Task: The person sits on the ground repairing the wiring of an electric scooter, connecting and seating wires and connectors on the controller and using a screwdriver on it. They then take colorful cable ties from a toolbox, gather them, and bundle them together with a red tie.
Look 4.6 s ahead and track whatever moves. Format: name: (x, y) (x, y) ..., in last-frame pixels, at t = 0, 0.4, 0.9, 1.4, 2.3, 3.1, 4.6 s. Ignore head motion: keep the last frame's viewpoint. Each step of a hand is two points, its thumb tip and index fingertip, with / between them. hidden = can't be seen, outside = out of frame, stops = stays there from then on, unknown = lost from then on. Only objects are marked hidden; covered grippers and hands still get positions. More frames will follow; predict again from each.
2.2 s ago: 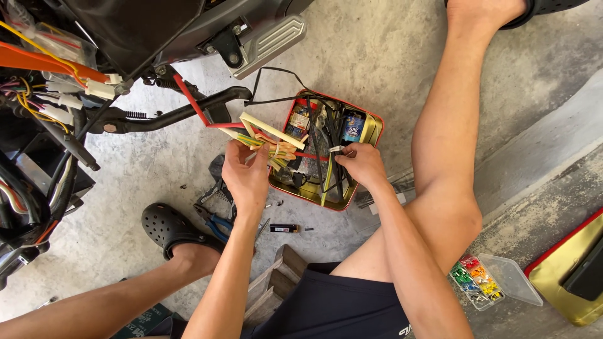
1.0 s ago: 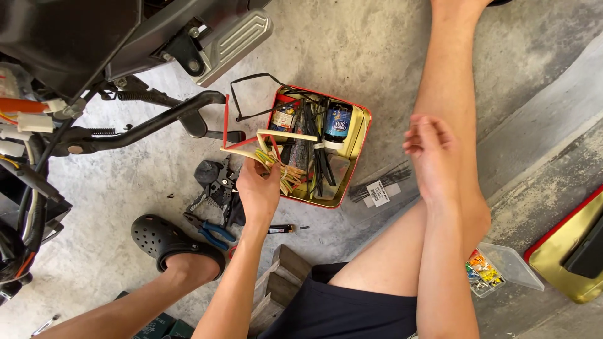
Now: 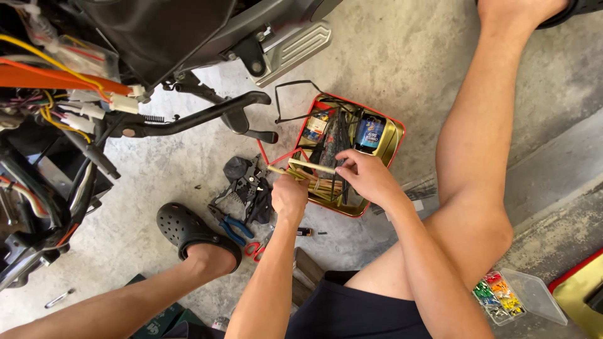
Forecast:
bundle of colorful heat-shrink tubes: (311, 178) (308, 181) (302, 174) (307, 170) (309, 168) (316, 182) (335, 184)
left hand: (308, 180)/(294, 184) (276, 187)/(280, 188) (264, 183)/(274, 167) (293, 191)/(292, 190) (316, 207)/(313, 186) (302, 177)/(296, 176) (325, 201)/(332, 185)
right hand: (338, 169)/(338, 159) (304, 172)/(305, 140) (299, 185)/(304, 154) (309, 172)/(316, 167) (305, 169)/(318, 164) (317, 172)/(316, 166) (364, 146)/(363, 138)

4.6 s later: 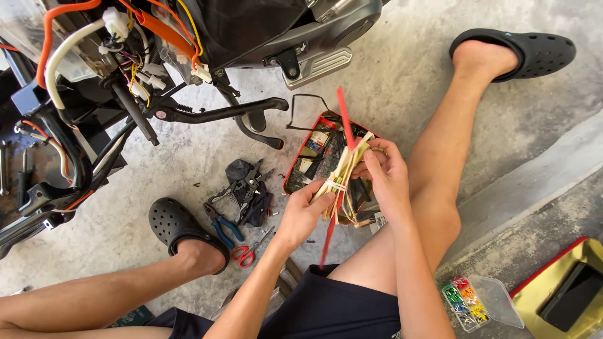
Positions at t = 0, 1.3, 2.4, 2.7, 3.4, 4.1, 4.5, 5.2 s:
bundle of colorful heat-shrink tubes: (340, 182) (371, 217) (339, 243) (332, 244) (313, 256) (302, 259) (305, 200) (343, 212)
black lighter with gold top: (288, 240) (288, 240) (209, 204) (222, 261) (270, 224) (237, 168) (268, 175) (269, 243)
left hand: (332, 195)/(336, 185) (266, 236)/(265, 232) (239, 207)/(243, 210) (252, 255)/(247, 256) (292, 231)/(288, 203) (275, 183)/(292, 175) (291, 173)/(301, 171) (291, 243)/(304, 258)
right hand: (368, 151)/(366, 146) (365, 231)/(370, 203) (334, 261)/(334, 234) (325, 266)/(335, 229) (306, 269)/(333, 230) (373, 264)/(333, 235) (311, 255)/(330, 218) (350, 246)/(334, 189)

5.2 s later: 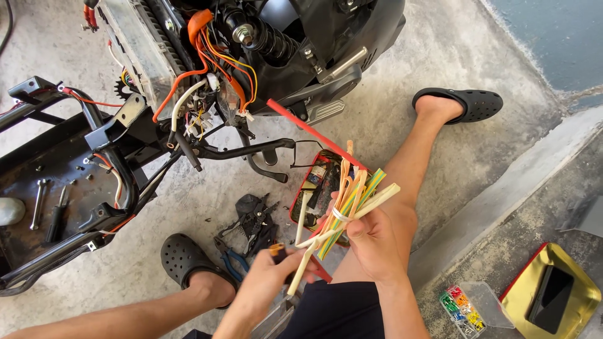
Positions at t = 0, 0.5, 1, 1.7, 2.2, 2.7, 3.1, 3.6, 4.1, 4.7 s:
bundle of colorful heat-shrink tubes: (343, 214) (338, 219) (334, 224) (335, 220) (317, 221) (315, 217) (316, 215) (311, 221) (308, 214) (244, 232)
black lighter with gold top: (279, 255) (280, 262) (296, 270) (277, 282) (294, 253) (294, 249) (287, 254) (262, 273) (250, 334) (173, 238)
left hand: (301, 249)/(312, 263) (308, 249)/(306, 236) (305, 253)/(305, 238) (250, 246)/(297, 270) (279, 222)/(300, 259) (281, 222)/(300, 255) (263, 218)/(296, 260) (287, 249)/(270, 228) (281, 293)/(256, 265) (176, 242)/(169, 235)
right hand: (356, 228)/(335, 196) (356, 235)/(334, 208) (331, 232)/(328, 212) (332, 214)/(338, 201) (314, 226)/(326, 219) (314, 222)/(324, 214) (319, 220)/(326, 211) (334, 211)/(330, 200) (324, 197)/(312, 191) (266, 194)/(250, 198)

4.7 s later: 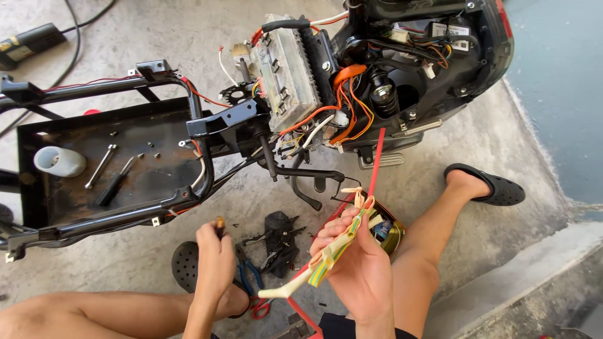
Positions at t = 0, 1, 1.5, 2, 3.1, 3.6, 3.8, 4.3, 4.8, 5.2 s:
bundle of colorful heat-shrink tubes: (341, 243) (366, 229) (381, 257) (374, 270) (362, 286) (356, 285) (357, 288) (347, 282) (344, 285) (341, 286)
black lighter with gold top: (219, 229) (225, 224) (232, 230) stops
left hand: (224, 233)/(217, 225) (220, 227)/(218, 220) (371, 265)/(369, 252) (363, 278)/(356, 271) (354, 266)/(357, 245) (341, 265)/(350, 251) (337, 270)/(342, 262) (330, 260)/(318, 254) (336, 253)/(325, 243) (342, 245)/(331, 245)
right hand: (368, 216)/(356, 215) (381, 234)/(369, 210) (381, 282)/(370, 233) (362, 280)/(366, 252) (374, 270)/(348, 256) (363, 271)/(351, 245) (357, 271)/(349, 245) (348, 266)/(335, 248) (316, 291)/(323, 252) (329, 271)/(321, 253)

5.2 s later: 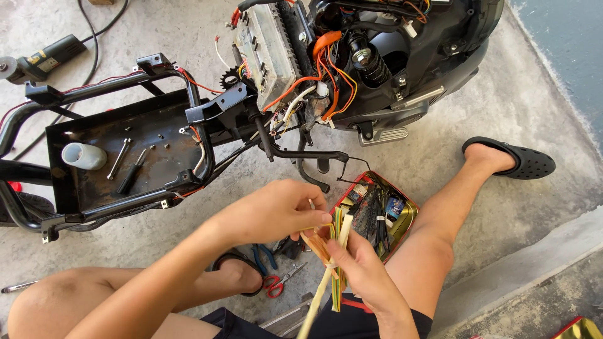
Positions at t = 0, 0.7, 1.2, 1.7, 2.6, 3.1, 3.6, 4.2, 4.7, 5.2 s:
bundle of colorful heat-shrink tubes: (333, 260) (335, 250) (334, 244) (342, 242) (353, 236) (360, 241) (377, 250) (353, 252) (348, 254) (347, 253)
left hand: (328, 218)/(320, 220) (301, 280)/(303, 271) (315, 271)/(308, 255) (320, 269)/(316, 259) (333, 283)/(322, 265) (301, 269)/(298, 253) (325, 288)/(320, 259) (320, 277)/(315, 266) (305, 270)/(307, 261) (293, 275)/(304, 270)
right hand: (322, 247)/(317, 231) (353, 221)/(328, 222) (371, 229)/(337, 213) (361, 235)/(346, 214) (366, 236)/(351, 220) (376, 237)/(358, 220) (393, 252)/(389, 229) (366, 256)/(374, 229) (363, 257)/(371, 231) (364, 252)/(368, 229)

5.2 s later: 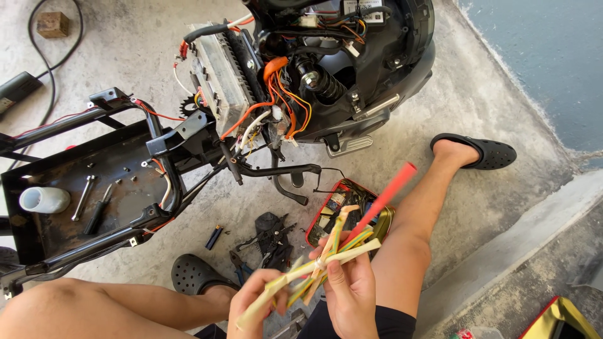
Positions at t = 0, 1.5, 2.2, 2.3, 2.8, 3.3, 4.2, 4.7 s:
bundle of colorful heat-shrink tubes: (322, 263) (321, 250) (331, 230) (338, 226) (381, 219) (382, 224) (355, 226) (355, 226)
left hand: (272, 291)/(284, 284) (262, 271)/(262, 292) (223, 242)/(225, 234) (225, 229)/(221, 219) (273, 233)/(266, 223) (322, 235)/(322, 225) (272, 281)/(269, 279) (264, 300)/(264, 296)
right hand: (336, 261)/(340, 236) (331, 248)/(332, 222) (347, 220)/(347, 202) (357, 216)/(361, 198) (399, 218)/(396, 209) (391, 222)/(390, 217) (311, 230)/(306, 231) (316, 225)/(313, 235)

